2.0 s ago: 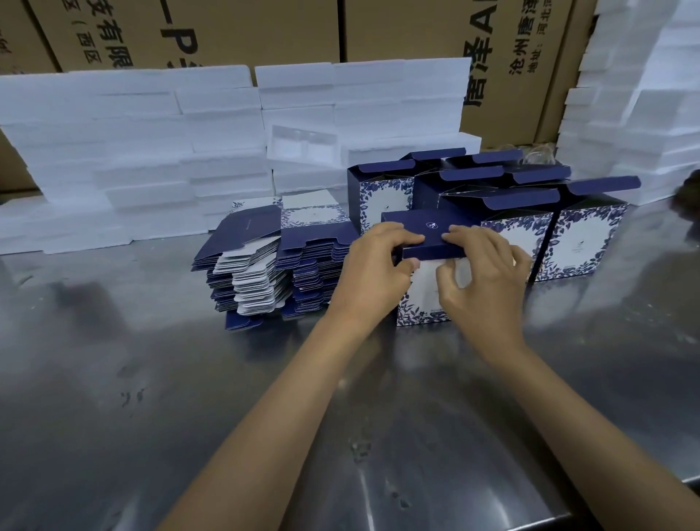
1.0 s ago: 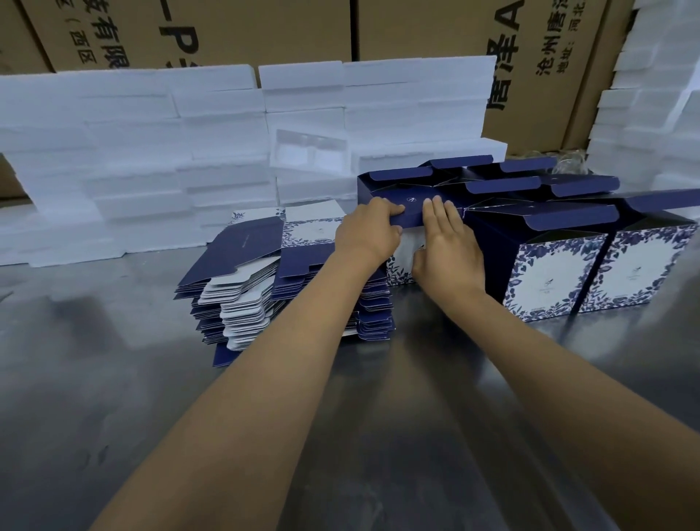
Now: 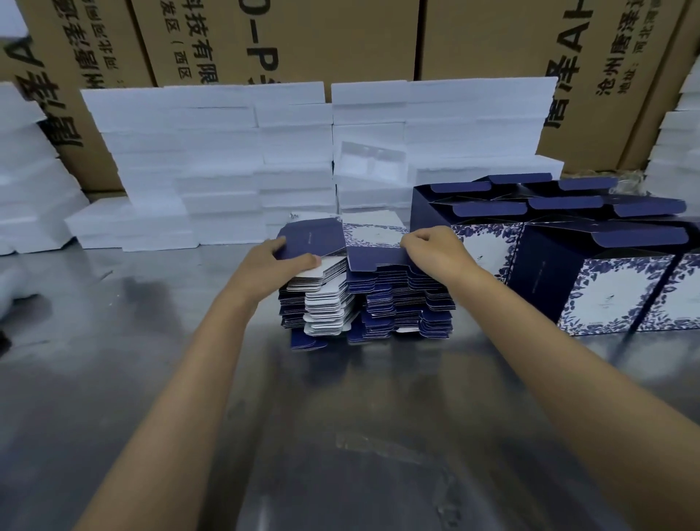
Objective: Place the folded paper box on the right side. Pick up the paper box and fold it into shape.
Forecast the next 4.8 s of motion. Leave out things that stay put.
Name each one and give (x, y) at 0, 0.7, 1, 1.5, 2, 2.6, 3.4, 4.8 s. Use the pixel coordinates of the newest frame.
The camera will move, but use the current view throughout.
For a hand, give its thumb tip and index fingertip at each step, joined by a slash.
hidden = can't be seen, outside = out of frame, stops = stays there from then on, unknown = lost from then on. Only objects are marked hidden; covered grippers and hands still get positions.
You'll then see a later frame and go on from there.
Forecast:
navy floral paper box: (343, 238) (391, 223) (393, 250) (382, 273) (374, 304) (386, 240) (369, 243) (357, 250)
left hand: (320, 256)/(294, 237) (350, 258)/(374, 193) (328, 248)/(317, 212) (311, 269)/(316, 259) (288, 248)/(313, 262) (311, 253)/(312, 247) (349, 229)/(338, 209) (328, 261)/(334, 221)
right hand: (409, 247)/(423, 252) (460, 182)/(413, 228) (445, 259)/(432, 254) (438, 293)/(427, 274) (446, 266)/(420, 282) (489, 244)/(449, 238) (391, 276)/(416, 228) (394, 288)/(426, 311)

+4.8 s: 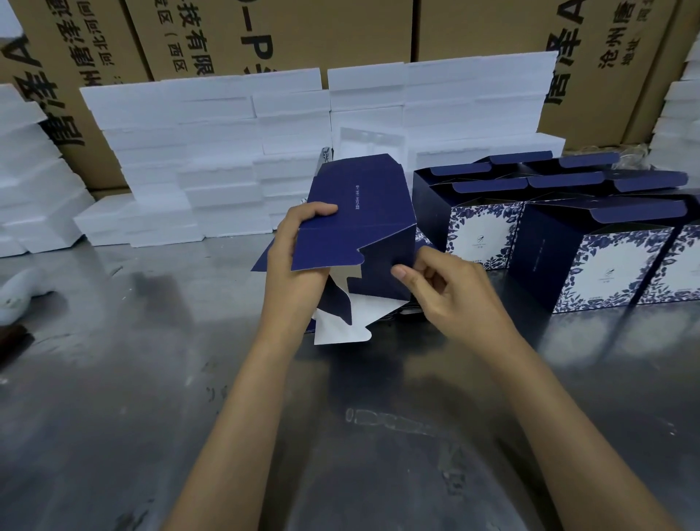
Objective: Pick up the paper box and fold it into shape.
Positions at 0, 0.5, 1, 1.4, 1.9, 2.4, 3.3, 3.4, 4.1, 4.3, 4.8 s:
navy floral paper box: (359, 235) (361, 236) (377, 233) (388, 230) (393, 226) (395, 229) (383, 209) (393, 217) (402, 215) (392, 226) (390, 230)
left hand: (331, 247)/(335, 207) (330, 240)/(339, 207) (372, 257)/(353, 204) (386, 299)/(373, 205) (386, 251)/(389, 229) (375, 252)/(378, 229) (361, 254)/(352, 241) (380, 269)/(371, 260) (383, 226)/(373, 170) (391, 241)/(396, 214) (386, 248)/(389, 225)
right hand: (396, 271)/(428, 291) (399, 258)/(432, 284) (434, 222)/(441, 193) (404, 250)/(416, 207) (399, 251)/(401, 233) (408, 250)/(406, 229) (422, 236)/(435, 191) (419, 239)/(440, 190) (415, 248)/(421, 196) (400, 253)/(400, 220) (403, 256)/(402, 230)

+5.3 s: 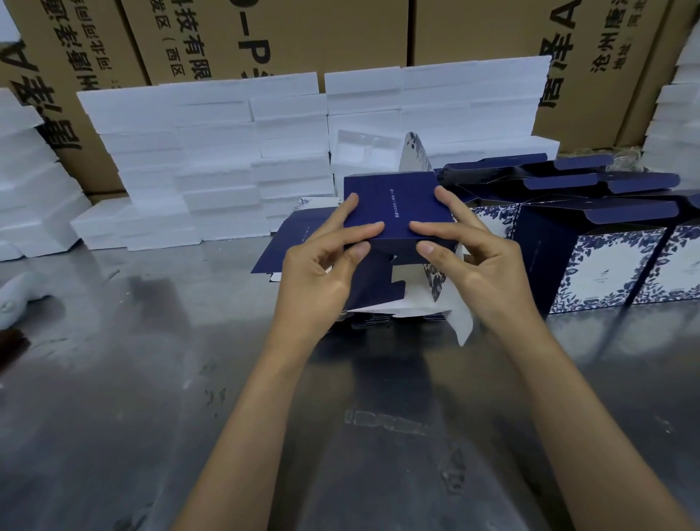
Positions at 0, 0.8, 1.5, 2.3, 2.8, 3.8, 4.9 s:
navy floral paper box: (394, 231) (389, 226) (392, 225) (409, 227) (400, 224) (433, 346) (427, 358)
left hand: (364, 247)/(379, 226) (391, 271)/(385, 246) (375, 271)/(372, 221) (381, 274)/(362, 199) (375, 262)/(343, 203) (416, 342)/(365, 263) (365, 297)/(392, 300)
right hand: (420, 250)/(415, 223) (452, 223)/(431, 197) (396, 261)/(418, 238) (420, 252)/(446, 245) (414, 250)/(438, 231) (475, 285)/(458, 274) (443, 331)/(464, 257)

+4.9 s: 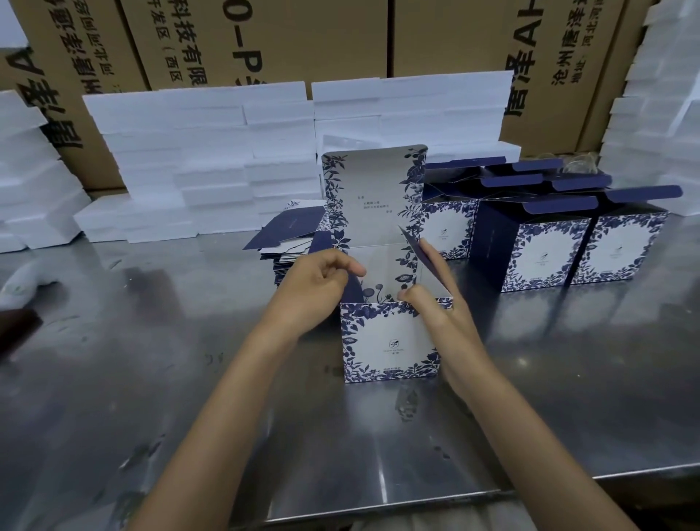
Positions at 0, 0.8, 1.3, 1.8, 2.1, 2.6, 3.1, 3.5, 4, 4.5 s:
navy floral paper box: (388, 317) (382, 316) (383, 313) (381, 311) (384, 313) (390, 321) (389, 323) (396, 327) stops
left hand: (340, 272)/(362, 273) (355, 262)/(351, 260) (367, 263)/(350, 266) (365, 269)/(349, 268) (365, 272)/(351, 270) (327, 241)/(317, 219) (322, 271)/(351, 270) (368, 247)/(367, 254) (365, 248)/(365, 270) (348, 247)/(352, 257)
right hand: (398, 293)/(417, 237) (413, 258)/(406, 242) (408, 268)/(454, 282) (403, 249)/(442, 261) (403, 240)/(430, 258) (432, 234)/(421, 225) (438, 268)/(405, 264) (377, 250)/(374, 260) (385, 249)/(382, 261) (414, 244)/(409, 257)

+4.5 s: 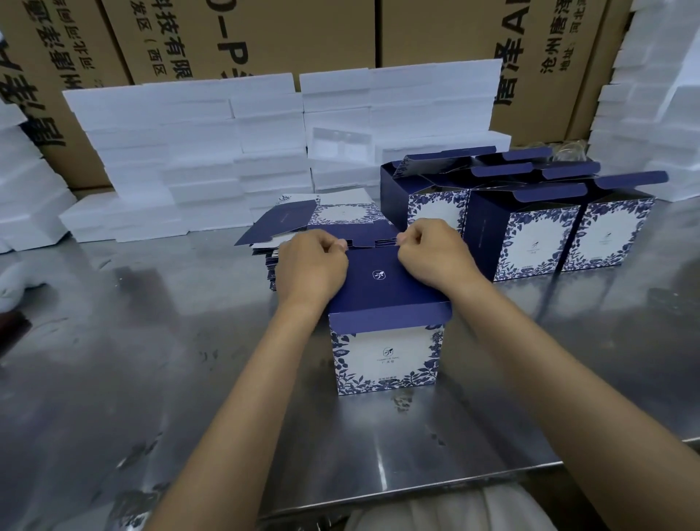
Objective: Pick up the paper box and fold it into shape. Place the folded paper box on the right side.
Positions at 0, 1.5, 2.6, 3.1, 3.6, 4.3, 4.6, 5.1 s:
navy floral paper box: (386, 322) (376, 297) (474, 270) (470, 247) (461, 235) (453, 231) stops
navy floral paper box: (312, 215) (312, 215) (312, 215) (312, 215) (312, 215) (314, 217) (314, 216) (315, 189)
left hand: (340, 240)/(344, 250) (359, 295)/(364, 277) (463, 259)/(461, 243) (459, 238)/(458, 222) (448, 223)/(445, 209) (285, 221)/(238, 216) (289, 235)/(272, 235) (311, 196)/(276, 151)
right hand: (406, 235)/(401, 248) (390, 293)/(387, 272) (497, 265)/(495, 248) (492, 246)/(480, 228) (474, 242)/(469, 218) (359, 229)/(371, 208) (350, 218)/(369, 213) (358, 169)/(359, 195)

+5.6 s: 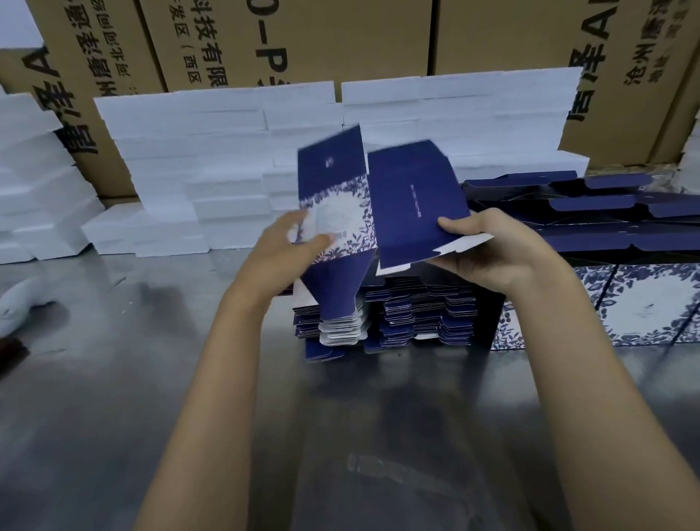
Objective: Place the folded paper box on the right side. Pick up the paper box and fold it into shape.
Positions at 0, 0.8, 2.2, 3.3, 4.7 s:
navy floral paper box: (372, 216) (358, 237) (394, 232) (374, 232) (371, 235)
left hand: (336, 229)/(316, 205) (288, 215)/(300, 220) (385, 241)/(366, 177) (365, 208)/(358, 195) (347, 225)/(352, 210)
right hand: (437, 229)/(421, 215) (432, 208)/(413, 213) (457, 185)/(432, 201) (390, 226)/(413, 246) (396, 273)/(428, 286)

